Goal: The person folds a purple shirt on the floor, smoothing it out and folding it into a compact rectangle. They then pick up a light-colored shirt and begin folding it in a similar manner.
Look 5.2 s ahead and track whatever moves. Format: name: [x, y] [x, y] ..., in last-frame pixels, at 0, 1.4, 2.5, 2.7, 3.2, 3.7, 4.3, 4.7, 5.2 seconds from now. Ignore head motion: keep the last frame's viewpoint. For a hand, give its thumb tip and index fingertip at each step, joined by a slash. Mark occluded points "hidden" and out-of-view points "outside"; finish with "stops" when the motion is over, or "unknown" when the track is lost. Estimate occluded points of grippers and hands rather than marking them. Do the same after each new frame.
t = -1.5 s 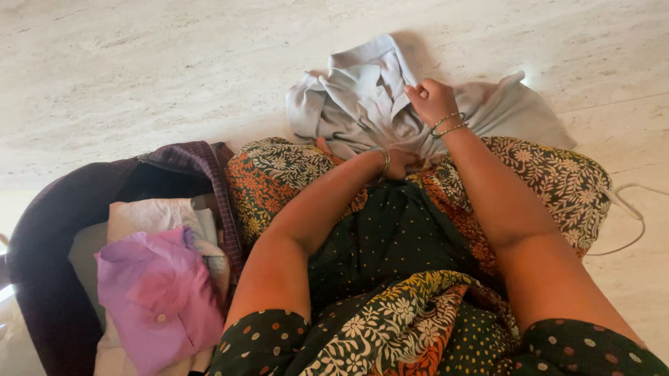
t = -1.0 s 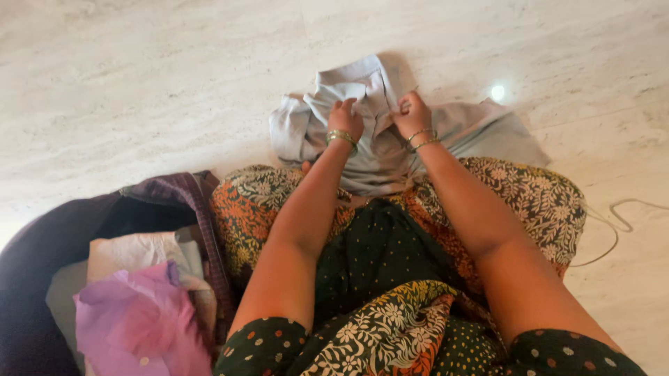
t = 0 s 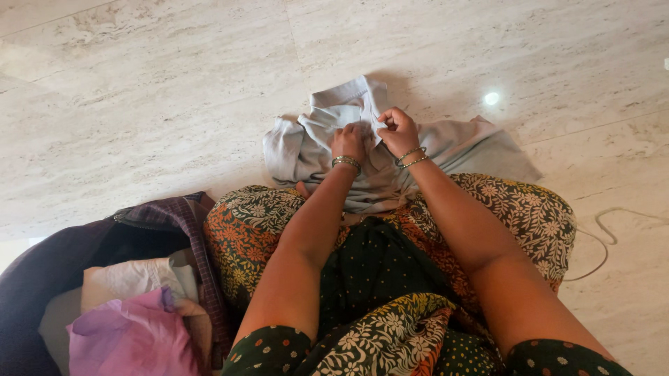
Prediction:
light grey collared shirt: [376, 153] [387, 140] [390, 141] [390, 145] [383, 139] [376, 139] [381, 137] [376, 138] [375, 139]
left hand: [361, 138]/[360, 130] [347, 114]/[348, 112] [367, 108]/[367, 105] [366, 121]/[366, 122] [367, 158]/[366, 157] [366, 157]/[366, 156] [362, 153]/[360, 151] [360, 152]/[359, 148] [358, 151]/[360, 145]
right hand: [379, 130]/[381, 122] [406, 102]/[410, 96] [404, 102]/[410, 92] [394, 113]/[401, 103] [378, 163]/[380, 158] [371, 155]/[374, 150] [368, 151]/[369, 146] [367, 149]/[367, 142] [368, 148]/[370, 140]

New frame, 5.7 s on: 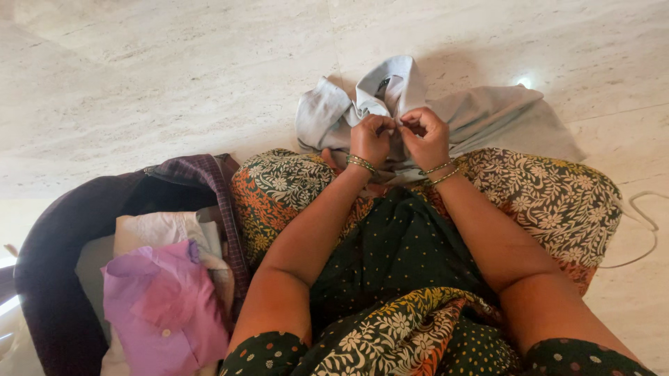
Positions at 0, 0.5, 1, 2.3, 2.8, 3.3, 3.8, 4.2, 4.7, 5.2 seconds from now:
left hand: [385, 130]/[390, 124] [388, 128]/[387, 124] [385, 129]/[377, 133] [378, 131]/[367, 130] [381, 129]/[369, 130] [377, 135]/[365, 133] [377, 137]/[366, 135] [379, 137]/[369, 135] [381, 132]/[369, 129] [376, 130]/[366, 128]
right hand: [401, 126]/[403, 119] [398, 131]/[401, 122] [389, 134]/[392, 127] [389, 136]/[390, 131] [385, 132]/[392, 131] [381, 135]/[385, 133] [382, 138]/[387, 134] [380, 135]/[387, 132] [386, 127]/[391, 125] [379, 132]/[383, 128]

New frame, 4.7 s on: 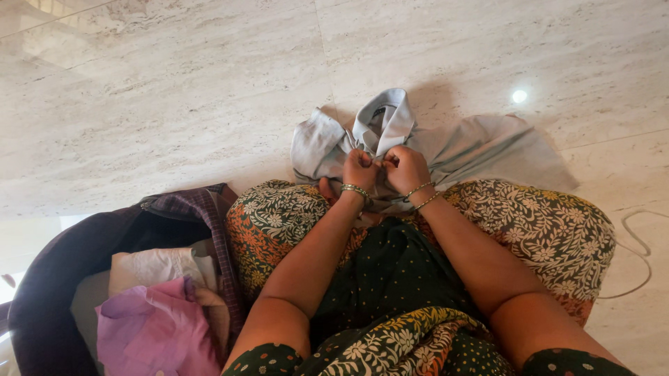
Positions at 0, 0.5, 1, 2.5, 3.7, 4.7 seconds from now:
left hand: [378, 162]/[366, 160] [373, 161]/[363, 159] [372, 160]/[360, 156] [370, 155]/[359, 150] stops

